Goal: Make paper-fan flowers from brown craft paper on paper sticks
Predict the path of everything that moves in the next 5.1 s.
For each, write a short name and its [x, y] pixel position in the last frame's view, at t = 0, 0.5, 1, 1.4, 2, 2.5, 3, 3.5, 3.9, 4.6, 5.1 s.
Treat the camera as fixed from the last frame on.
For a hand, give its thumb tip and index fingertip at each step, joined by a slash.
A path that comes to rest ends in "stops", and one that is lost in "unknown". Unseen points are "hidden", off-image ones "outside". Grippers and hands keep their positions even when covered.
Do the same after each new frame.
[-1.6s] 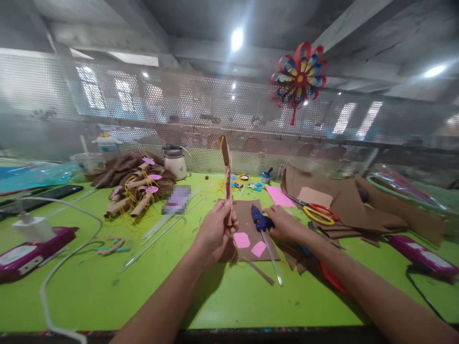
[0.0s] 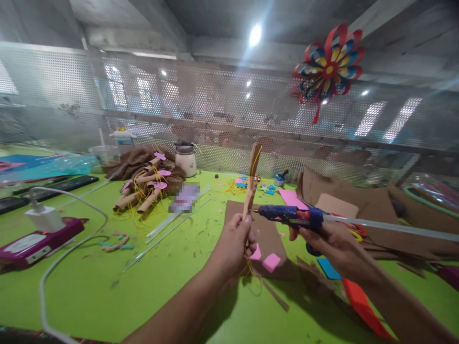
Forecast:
brown paper fan flower on a stick: [250, 194] [250, 195] [246, 192] [247, 196] [251, 197] [264, 205] [261, 203] [258, 203] [254, 202] stops
blue hot glue gun: [293, 217] [293, 218] [292, 216] [276, 227] [278, 238] stops
left hand: [253, 217]/[253, 224] [254, 216]/[253, 224] [249, 214]/[250, 220] [249, 216]/[251, 221] [255, 219]/[255, 224] [264, 225]/[259, 233] [262, 223]/[257, 230] stops
right hand: [300, 231]/[297, 239] [300, 232]/[298, 241] [292, 227]/[289, 229] [288, 236]/[277, 225] [271, 206]/[267, 203] [268, 208]/[269, 207] [266, 212]/[270, 212] [263, 230]/[260, 224] [261, 235]/[255, 222] [264, 239]/[254, 220] [264, 239]/[254, 221]

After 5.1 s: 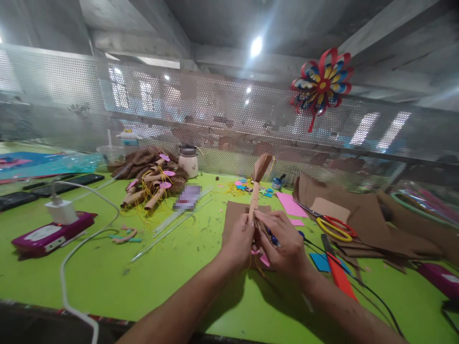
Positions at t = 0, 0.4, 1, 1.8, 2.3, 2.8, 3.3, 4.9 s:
brown paper fan flower on a stick: [254, 200] [254, 199] [253, 199] [253, 200] [264, 195] [260, 195] [254, 193] [229, 188]
left hand: [262, 218]/[259, 224] [260, 219]/[259, 224] [260, 221]/[257, 224] [260, 217]/[256, 222] [257, 216]/[261, 224] [254, 211]/[260, 219] [258, 214]/[255, 217] [238, 198]/[235, 204]
right hand: [263, 232]/[255, 215] [263, 232]/[255, 215] [262, 232]/[253, 215] [262, 229]/[253, 214] [276, 205]/[270, 208] [280, 206]/[276, 206] [284, 204]/[281, 204] [231, 227]/[233, 237]

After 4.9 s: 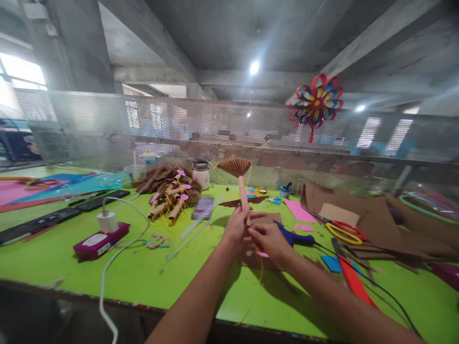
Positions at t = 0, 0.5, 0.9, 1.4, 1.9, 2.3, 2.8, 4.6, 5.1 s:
brown paper fan flower on a stick: [243, 196] [242, 197] [242, 200] [205, 184] [217, 212] [217, 218] [217, 219] [216, 226] [216, 226]
blue hot glue gun: [290, 237] [290, 237] [290, 237] [290, 237] [293, 236] [293, 235] [288, 231] hidden [354, 229]
left hand: [252, 204]/[250, 209] [250, 205]/[249, 208] [248, 204]/[249, 207] [207, 195]/[211, 203] [222, 219]/[219, 226] [222, 222]/[212, 236] [223, 220]/[210, 231] [249, 237]/[252, 236] [247, 236]/[251, 234]
right hand: [247, 229]/[249, 239] [243, 235]/[250, 246] [240, 240]/[249, 254] [283, 224]/[278, 223] [299, 246]/[307, 255] [300, 255]/[303, 258] [303, 238]/[299, 232] [297, 185]/[302, 192] [280, 190]/[288, 187]

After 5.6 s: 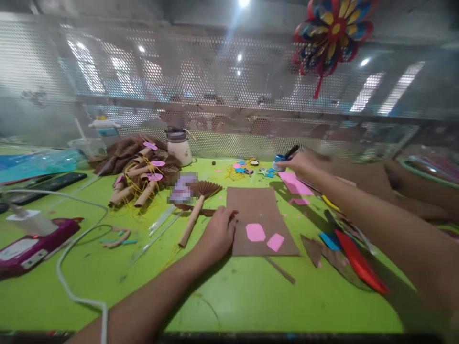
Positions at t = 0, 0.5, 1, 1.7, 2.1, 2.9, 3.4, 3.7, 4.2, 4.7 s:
small blue paint pot: [281, 179] [291, 207] [301, 215] stops
blue and black marker pen: [288, 172] [302, 195] [305, 198] [309, 196] [311, 199] [319, 195] stops
small pink paper rectangle: [275, 242] [275, 242] [275, 242] [275, 242] [275, 242] [275, 242] [275, 242] [275, 242] [285, 241] [312, 257]
left hand: [234, 221]/[238, 217] [240, 229]/[241, 218] [257, 240]/[254, 228] [260, 234]/[257, 219] [259, 238]/[258, 218] [259, 237]/[252, 226] [258, 236]/[248, 223] [271, 234]/[262, 219] [285, 245]/[275, 247] [313, 263]/[306, 266]

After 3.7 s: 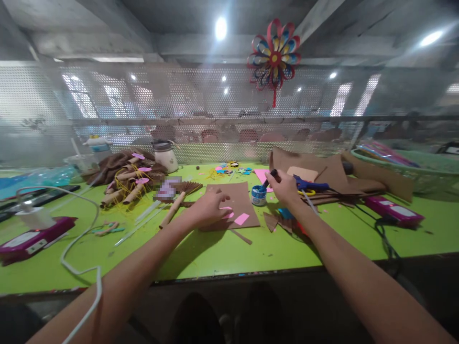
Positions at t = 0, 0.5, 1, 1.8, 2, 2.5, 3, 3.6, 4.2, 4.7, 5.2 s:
blue and black marker pen: [269, 180] [270, 177] [270, 178] [271, 177] [271, 178] [272, 177] [273, 179] [276, 172] stops
small pink paper rectangle: [242, 219] [248, 217] [262, 221] [271, 224] stops
left hand: [234, 211]/[231, 203] [246, 219]/[241, 223] [259, 224]/[259, 230] [267, 214]/[270, 214] [266, 207]/[267, 204] [227, 215]/[228, 205] [226, 219]/[230, 204] [226, 217]/[225, 207] [228, 217]/[233, 203] [233, 222]/[235, 205] [230, 222]/[230, 208]
right hand: [266, 173]/[271, 182] [266, 173]/[272, 182] [267, 172]/[272, 181] [273, 167]/[276, 177] [272, 168]/[275, 176] [275, 167]/[278, 176] [276, 166]/[279, 178] [283, 161]/[282, 169] [281, 162]/[280, 171] [285, 159]/[281, 165] [278, 166]/[286, 175]

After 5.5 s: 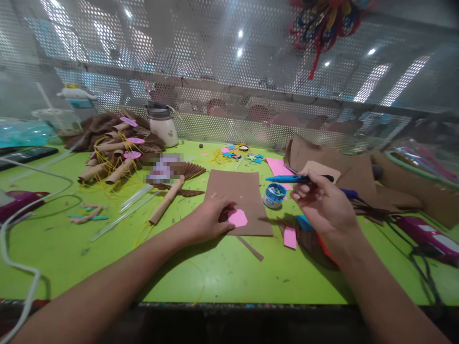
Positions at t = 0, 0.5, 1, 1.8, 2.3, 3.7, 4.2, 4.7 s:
blue and black marker pen: [298, 179] [285, 185] [274, 196] [270, 206] stops
left hand: [233, 225]/[237, 208] [232, 225]/[239, 205] [231, 225]/[241, 201] [232, 222]/[238, 207] [227, 215]/[230, 215] [232, 229]/[232, 234] stops
right hand: [308, 172]/[308, 178] [291, 178]/[289, 183] [275, 187]/[274, 195] [272, 199]/[272, 206] [269, 198]/[270, 208] [265, 202]/[265, 207] stops

